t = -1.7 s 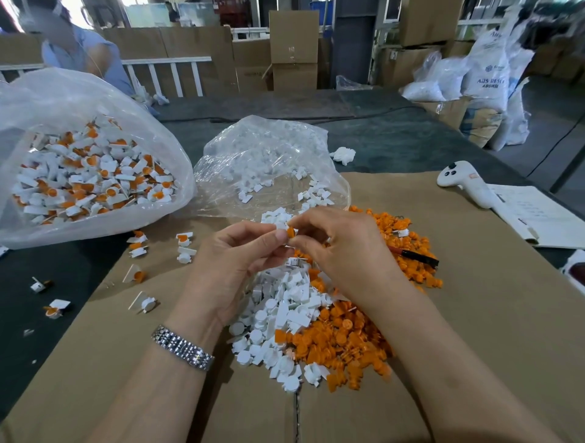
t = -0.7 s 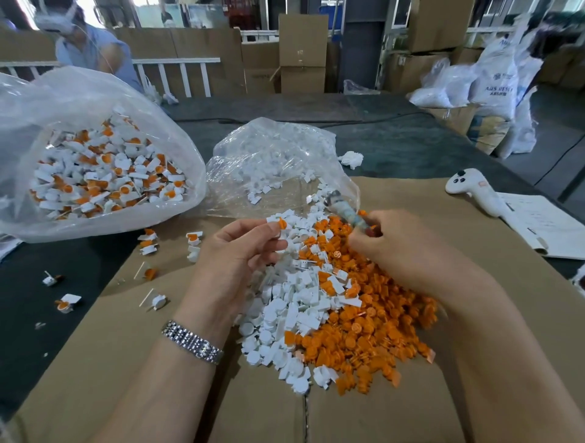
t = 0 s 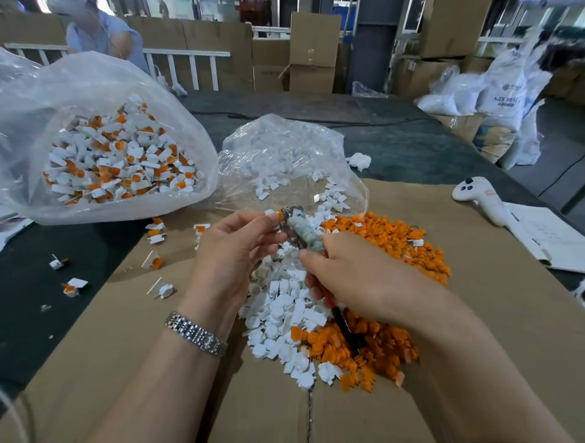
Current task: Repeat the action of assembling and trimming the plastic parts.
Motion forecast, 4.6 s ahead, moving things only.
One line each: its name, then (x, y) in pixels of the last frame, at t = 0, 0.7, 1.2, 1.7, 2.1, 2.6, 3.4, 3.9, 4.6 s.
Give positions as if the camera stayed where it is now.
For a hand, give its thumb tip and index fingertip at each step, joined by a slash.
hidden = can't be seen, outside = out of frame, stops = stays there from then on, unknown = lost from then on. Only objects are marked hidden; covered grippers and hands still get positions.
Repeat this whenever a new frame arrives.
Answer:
cutting pliers with taped handle: (314, 241) (318, 240) (364, 234) (357, 240) (429, 263) stops
white and orange plastic assembly: (275, 215) (276, 215) (133, 261) stops
white plastic part: hidden hidden hidden hidden (266, 230) (291, 243) (308, 252) (301, 237) (305, 231)
orange plastic cap: hidden hidden hidden hidden hidden (336, 237) (315, 248) (311, 236) (312, 234)
left hand: (279, 218)/(273, 219) (270, 214)/(272, 216) (216, 220)/(217, 207) (252, 231)/(253, 221) (271, 239)/(274, 218) (291, 253)/(299, 233) (301, 269)/(315, 236) (303, 240)/(312, 223) (304, 239)/(311, 224)
right hand: (297, 250)/(312, 279) (294, 241)/(312, 281) (347, 238)/(374, 237) (342, 248)/(367, 239) (332, 290)/(323, 275) (336, 239)/(345, 241) (317, 243)/(316, 242) (315, 247)/(310, 231) (313, 241)/(313, 226)

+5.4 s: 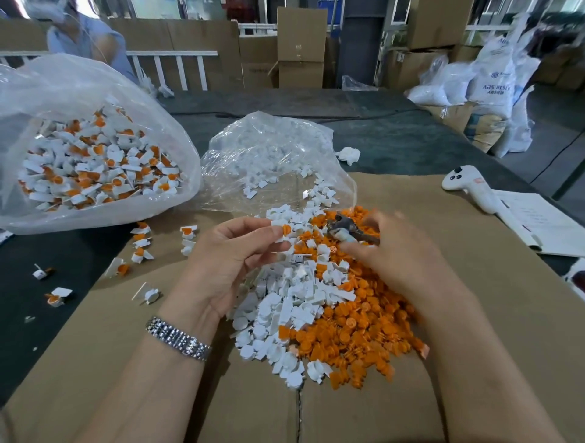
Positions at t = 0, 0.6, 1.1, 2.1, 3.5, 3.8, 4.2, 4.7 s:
cutting pliers with taped handle: (351, 233) (359, 216) (295, 228) (291, 231) (354, 238) stops
white plastic part: (279, 230) (262, 216) (245, 205) (244, 208) (112, 291) stops
orange plastic cap: (286, 229) (272, 218) (260, 206) (262, 206) hidden hidden hidden hidden
left hand: (284, 233)/(278, 225) (271, 220)/(265, 215) (258, 210)/(252, 206) (257, 214)/(253, 210) (201, 223)/(209, 219) (218, 240)/(228, 237) (246, 249)/(253, 240) (272, 239)/(268, 226)
right hand: (337, 242)/(359, 226) (352, 223)/(362, 228) (295, 243)/(289, 255) (277, 239)/(297, 263) (336, 242)/(350, 224) (349, 273)/(351, 271) (345, 231)/(342, 234) (328, 217)/(322, 221)

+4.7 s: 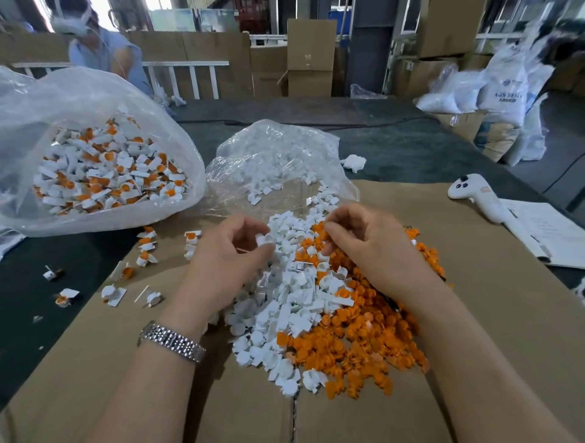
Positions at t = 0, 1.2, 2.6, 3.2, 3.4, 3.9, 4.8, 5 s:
cutting pliers with taped handle: (348, 244) (348, 244) (357, 250) (359, 222) (361, 201) (313, 234) (306, 241) (318, 230)
white plastic part: (262, 240) (289, 234) (283, 232) (275, 224) (270, 218) (265, 213) (270, 220) (238, 218)
orange plastic cap: (323, 227) (299, 233) (291, 231) (283, 224) (278, 219) (273, 212) (275, 218) (244, 217)
left hand: (273, 245)/(269, 233) (300, 247)/(299, 228) (290, 236)/(284, 237) (284, 230)/(280, 233) (280, 224)/(278, 227) (274, 219)/(272, 223) (271, 222)/(273, 229) (236, 215)/(241, 228)
right hand: (327, 224)/(322, 228) (301, 241)/(298, 227) (349, 264)/(381, 262) (361, 232)/(371, 253) (351, 225)/(347, 231) (311, 249)/(312, 271) (304, 252)/(326, 277) (314, 237)/(330, 250)

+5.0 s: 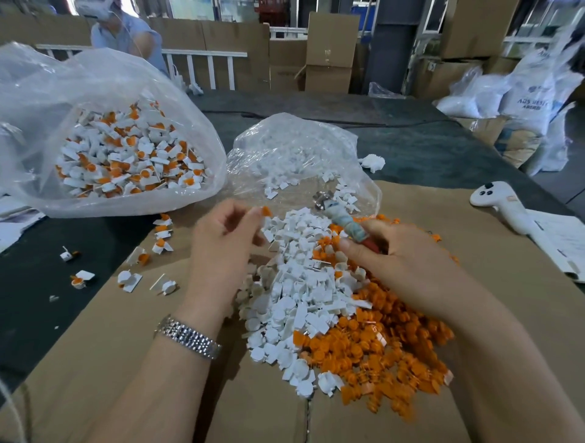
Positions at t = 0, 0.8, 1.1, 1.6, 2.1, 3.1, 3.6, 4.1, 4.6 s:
cutting pliers with taped handle: (355, 230) (374, 243) (464, 275) (464, 275) (464, 275) (464, 275) (464, 275) (376, 252) (373, 239)
white plastic part: (261, 212) (16, 315) stops
orange plastic cap: (266, 211) (13, 313) stops
white plastic part: hidden hidden (278, 234) (302, 236) (318, 238) (317, 233) (314, 231) (305, 228) (297, 221)
orange plastic cap: hidden hidden hidden hidden (338, 229) (328, 233) (325, 235) (314, 232) (304, 222)
left hand: (257, 209)/(262, 222) (286, 251)/(282, 252) (280, 237)/(279, 228) (301, 241)/(301, 233) (317, 249)/(315, 232) (323, 246)/(322, 222) (320, 241)/(315, 231) (309, 234)/(307, 226) (302, 225)/(298, 218)
right hand: (338, 237)/(352, 251) (355, 252)/(381, 245) (362, 280)/(366, 273) (360, 239)/(361, 241) (343, 233)/(340, 221) (330, 242)/(323, 221) (324, 243)/(321, 223) (354, 235)/(369, 216) (374, 248)/(388, 257)

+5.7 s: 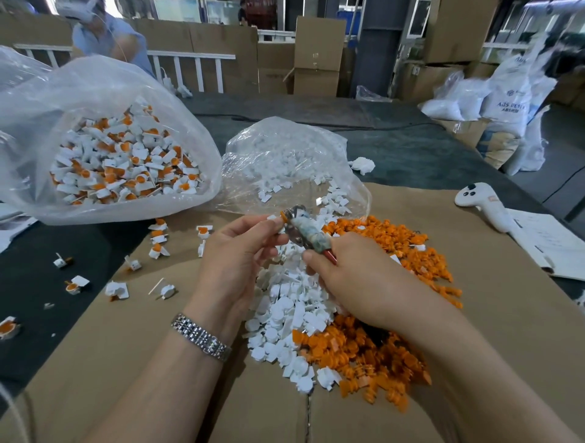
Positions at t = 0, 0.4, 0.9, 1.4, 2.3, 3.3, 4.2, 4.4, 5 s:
cutting pliers with taped handle: (317, 240) (348, 215) (366, 245) (366, 243) (435, 267) (435, 267) (435, 267) (435, 267) (370, 247)
white plastic part: (276, 218) (226, 216) (172, 275) stops
orange plastic cap: (283, 216) (232, 219) (171, 273) stops
white plastic part: hidden hidden hidden (281, 233) (306, 242) (323, 239) (322, 233) (319, 234) (313, 234)
orange plastic cap: hidden hidden hidden hidden (330, 242) (331, 235) (328, 238) (327, 238) (318, 235)
left hand: (283, 223)/(282, 221) (222, 208)/(227, 200) (270, 242)/(269, 240) (277, 235)/(270, 244) (301, 246)/(292, 249) (311, 248)/(314, 228) (314, 238)/(316, 230) (314, 242)/(315, 233) (312, 238)/(302, 235)
right hand: (300, 248)/(316, 270) (328, 223)/(348, 244) (351, 255)/(380, 251) (346, 250)/(346, 233) (325, 242)/(327, 233) (325, 236)/(324, 231) (320, 244)/(321, 231) (319, 244)/(320, 230) (359, 259)/(384, 248)

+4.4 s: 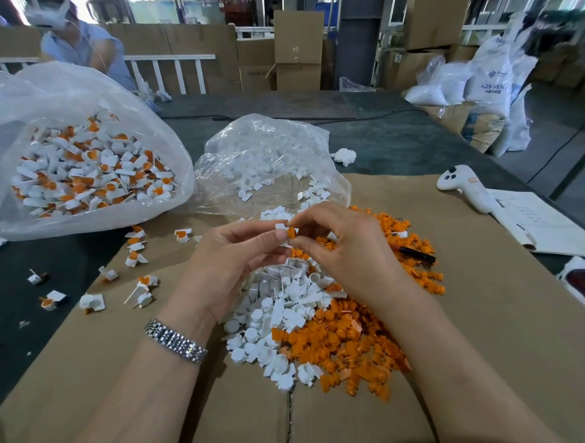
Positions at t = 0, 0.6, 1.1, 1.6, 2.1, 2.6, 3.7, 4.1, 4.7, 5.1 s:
cutting pliers with taped handle: (408, 252) (349, 238) (353, 207) (300, 229) (285, 231) (353, 208) (346, 223) (346, 223) (346, 223) hidden
white plastic part: (281, 228) (273, 228) (261, 217) (241, 208) (239, 215) (168, 221) (86, 238) stops
orange plastic cap: (291, 232) (280, 229) (268, 218) (250, 206) (248, 213) hidden (83, 235) stops
white plastic part: hidden hidden hidden hidden hidden hidden (260, 233) (276, 234) (285, 235) (288, 235)
orange plastic cap: hidden hidden hidden hidden hidden hidden hidden hidden (322, 234) (306, 222)
left hand: (286, 237)/(289, 228) (283, 233)/(275, 231) (273, 225)/(266, 222) (261, 214)/(259, 212) (259, 220)/(258, 221) (174, 223)/(172, 212) (265, 237)/(257, 232) (281, 238)/(274, 229) (288, 246)/(282, 234) (296, 246)/(283, 232)
right hand: (293, 239)/(294, 225) (340, 251)/(365, 238) (349, 216)/(357, 227) (296, 238)/(313, 263) (277, 241)/(299, 265) (339, 216)/(362, 228) (325, 253)/(326, 245) (332, 256)/(329, 248) (321, 231)/(322, 233) (310, 221)/(308, 222)

